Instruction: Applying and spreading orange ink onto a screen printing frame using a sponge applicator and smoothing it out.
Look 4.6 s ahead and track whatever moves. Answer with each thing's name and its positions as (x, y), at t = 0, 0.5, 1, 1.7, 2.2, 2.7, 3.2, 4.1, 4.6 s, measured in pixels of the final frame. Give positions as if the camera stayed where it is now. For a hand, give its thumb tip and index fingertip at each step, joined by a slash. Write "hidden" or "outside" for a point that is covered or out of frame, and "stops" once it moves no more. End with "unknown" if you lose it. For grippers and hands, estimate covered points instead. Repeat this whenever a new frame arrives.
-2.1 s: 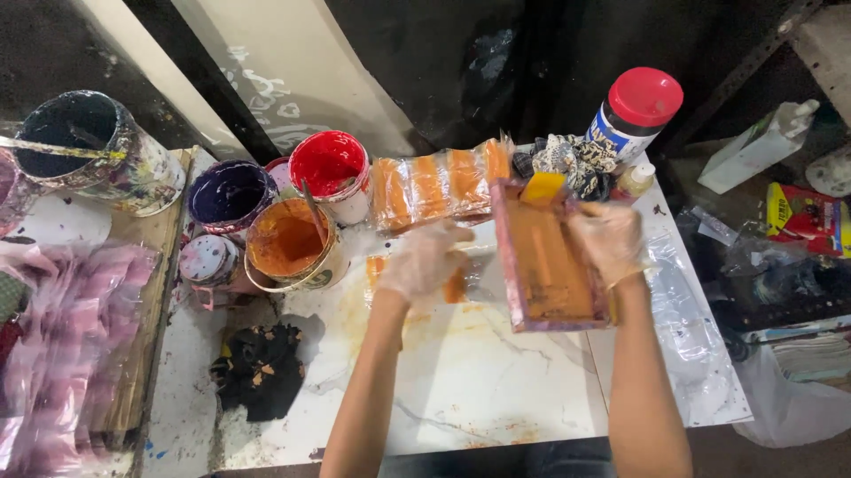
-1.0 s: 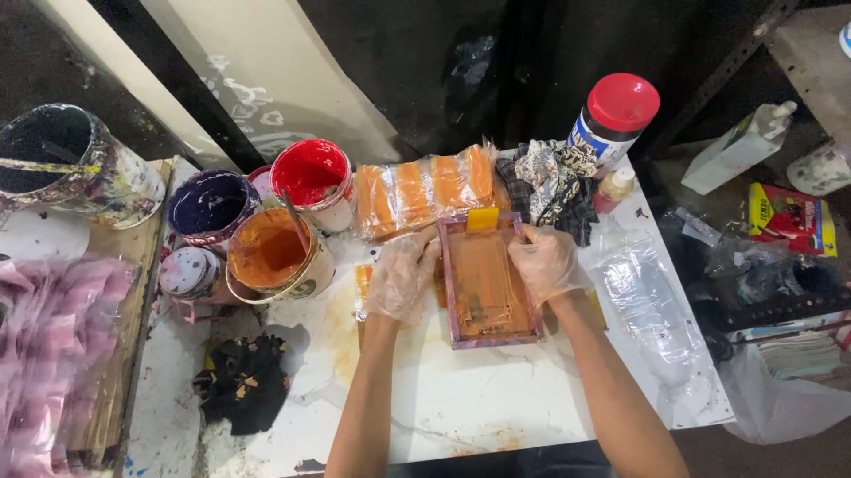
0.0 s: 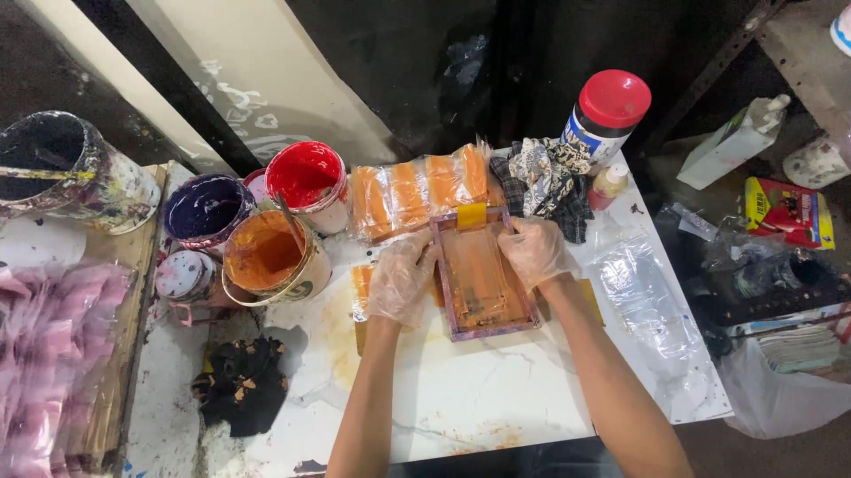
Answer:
clear plastic sheet with orange prints: (431, 288) (433, 286) (432, 282) (431, 279) (442, 277) (439, 279) (439, 274) (446, 282) (420, 256)
left hand: (439, 250)/(436, 234) (433, 245)/(434, 236) (445, 269)/(446, 250) (432, 245)/(428, 233) (442, 252)/(440, 237) (435, 251)/(437, 238) (419, 261)/(426, 245) (420, 262)/(425, 243) (434, 228)/(440, 219)

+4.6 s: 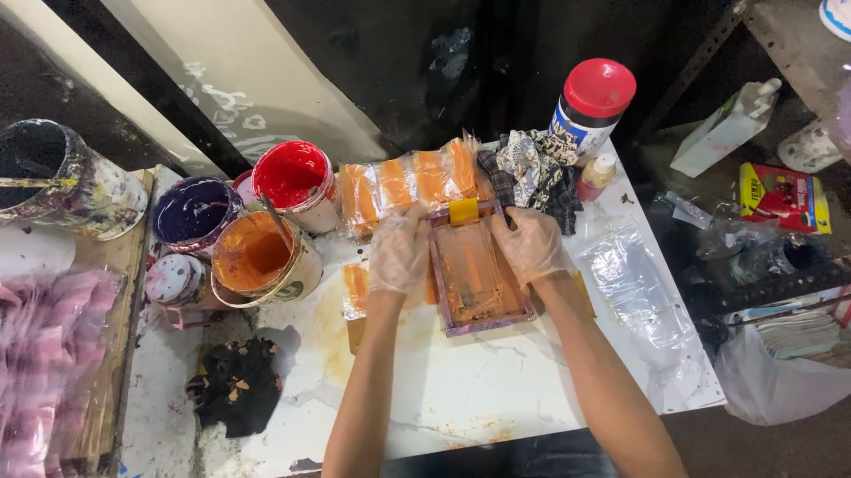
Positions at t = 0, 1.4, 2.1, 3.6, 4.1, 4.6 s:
yellow squeegee applicator: (463, 211) (469, 272) (473, 214) (466, 266) (454, 223) (469, 297)
left hand: (423, 225)/(430, 216) (434, 224)/(436, 208) (426, 223)/(426, 223) (448, 228)/(440, 222) stops
right hand: (495, 220)/(504, 223) (490, 287)/(496, 292) (480, 226)/(482, 221) (490, 285)/(494, 286) (467, 230)/(471, 229) (488, 302)/(470, 296)

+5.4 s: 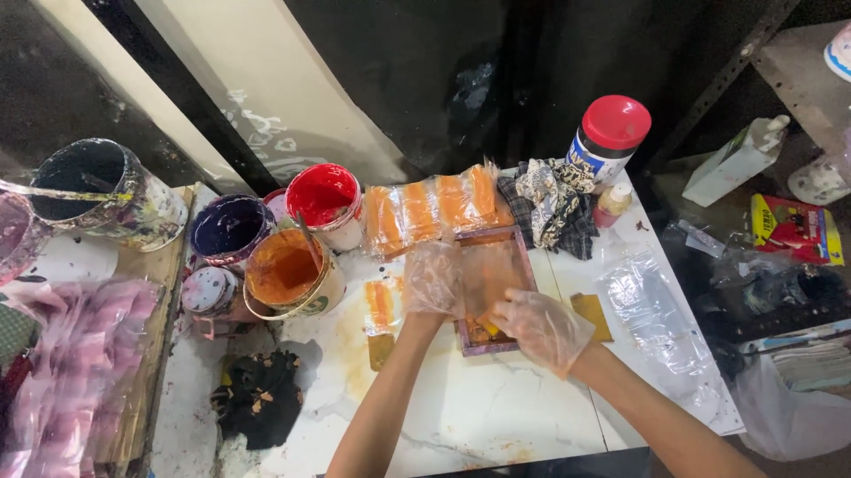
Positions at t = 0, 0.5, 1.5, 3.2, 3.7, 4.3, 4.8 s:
yellow squeegee applicator: (492, 327) (482, 257) (480, 272) (478, 250) (497, 321) (476, 267) (489, 300)
left hand: (459, 253)/(451, 233) (459, 255)/(454, 232) (453, 263)/(450, 232) (448, 262)/(455, 242) stops
right hand: (519, 320)/(515, 321) (490, 256)/(492, 265) (501, 277)/(496, 279) (490, 255)/(492, 261) (504, 322)/(505, 328) (489, 265)/(488, 276) (494, 299)/(497, 306)

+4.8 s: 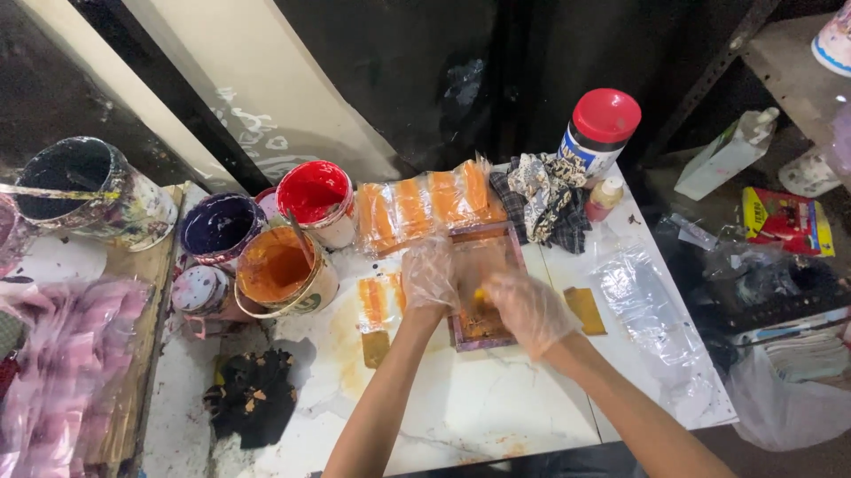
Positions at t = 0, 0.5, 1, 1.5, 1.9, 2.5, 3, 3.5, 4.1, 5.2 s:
yellow squeegee applicator: (481, 296) (477, 270) (484, 266) (477, 281) (480, 278) (483, 303) (472, 246) (482, 306) (464, 241) (472, 248)
right hand: (487, 294)/(490, 302) (491, 272)/(486, 279) (495, 272)/(493, 274) (493, 281)/(487, 289) (484, 279)/(488, 283) (496, 304)/(498, 315) (479, 249)/(477, 248) (498, 308)/(496, 316) (472, 242)/(470, 245) (484, 245)/(484, 252)

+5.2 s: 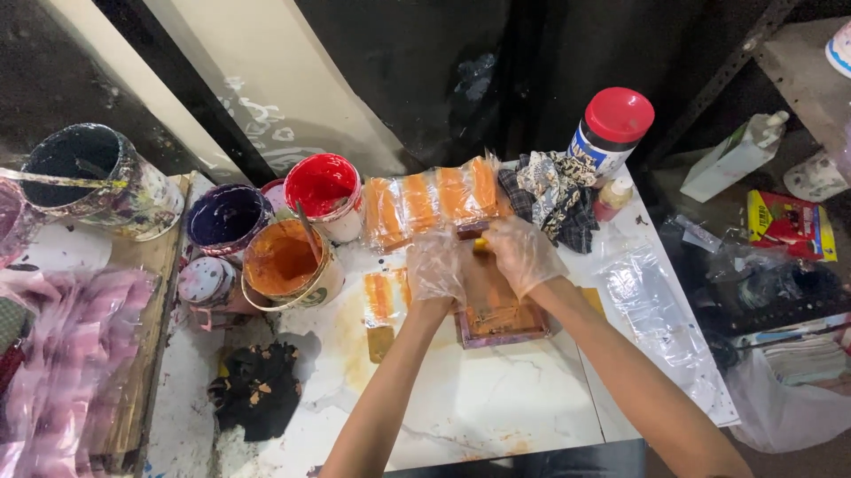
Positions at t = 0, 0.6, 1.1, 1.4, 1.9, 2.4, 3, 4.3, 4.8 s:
yellow squeegee applicator: (480, 244) (495, 300) (482, 258) (492, 315) (483, 240) (493, 314) (477, 242) (496, 299) (475, 239)
right hand: (492, 242)/(492, 248) (503, 300)/(501, 306) (503, 261)/(496, 265) (520, 318)/(515, 317) (495, 242)/(491, 248) (516, 321)/(513, 327) (489, 242)/(488, 248) (506, 304)/(505, 309) (489, 243)/(488, 244)

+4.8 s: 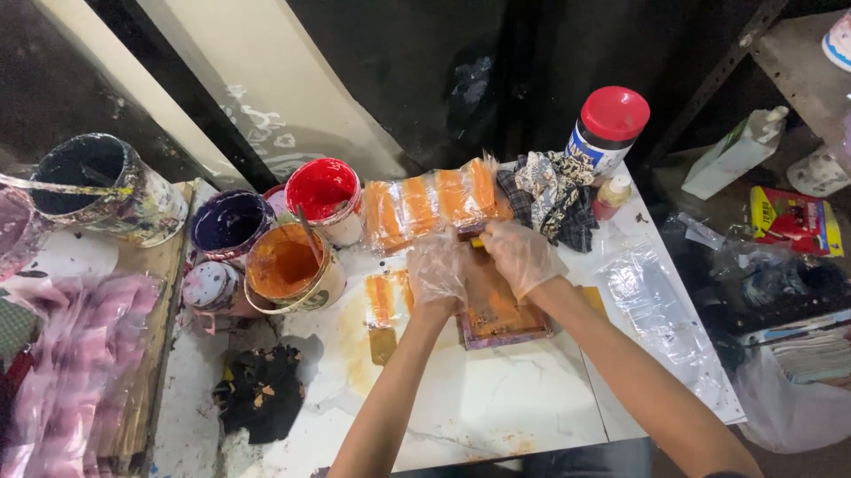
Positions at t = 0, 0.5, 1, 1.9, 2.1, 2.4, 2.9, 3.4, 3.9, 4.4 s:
yellow squeegee applicator: (477, 242) (496, 321) (480, 251) (477, 244) (481, 263) (497, 327) (489, 257) (480, 243) (489, 310) (489, 250)
right hand: (491, 245)/(490, 247) (506, 300)/(510, 302) (485, 250)/(492, 257) (492, 246)/(488, 249) (496, 266)/(494, 278) (525, 324)/(525, 326) (489, 262)/(492, 250) (492, 243)/(493, 244) (497, 308)/(497, 316) (489, 253)/(491, 246)

